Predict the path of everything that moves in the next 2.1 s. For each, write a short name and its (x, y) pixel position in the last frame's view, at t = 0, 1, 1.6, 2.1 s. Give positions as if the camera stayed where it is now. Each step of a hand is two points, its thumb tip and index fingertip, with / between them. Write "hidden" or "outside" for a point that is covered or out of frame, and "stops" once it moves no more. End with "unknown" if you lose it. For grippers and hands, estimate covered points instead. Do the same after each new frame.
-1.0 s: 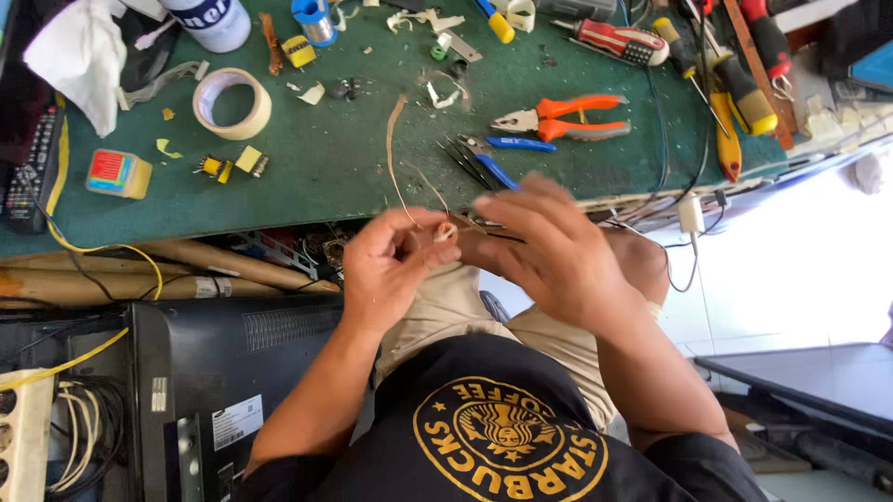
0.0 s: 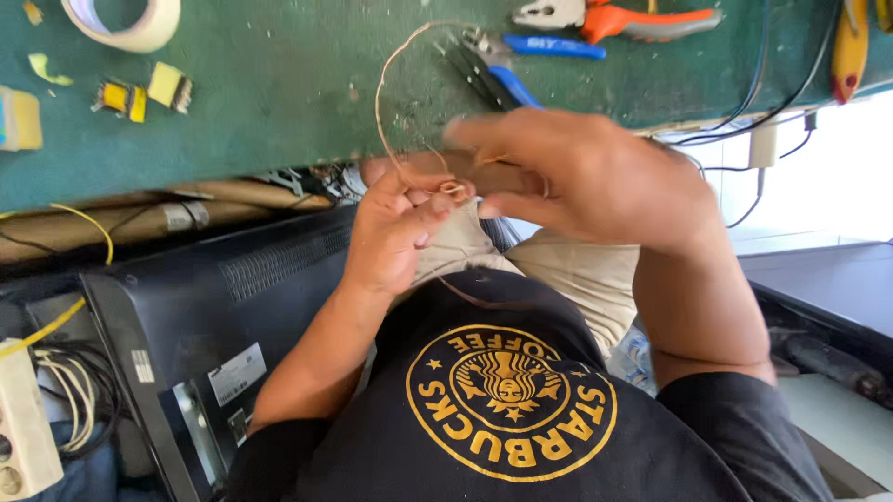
small copper wire coil with loose wire ends: (455, 191) (427, 166) (459, 189) (456, 188)
left hand: (450, 206)/(446, 183) (427, 174)/(422, 158) (467, 205)/(449, 186) (462, 205)/(448, 182)
right hand: (492, 207)/(459, 132) (477, 219)/(463, 220) (524, 198)/(508, 173) (541, 180)/(506, 175)

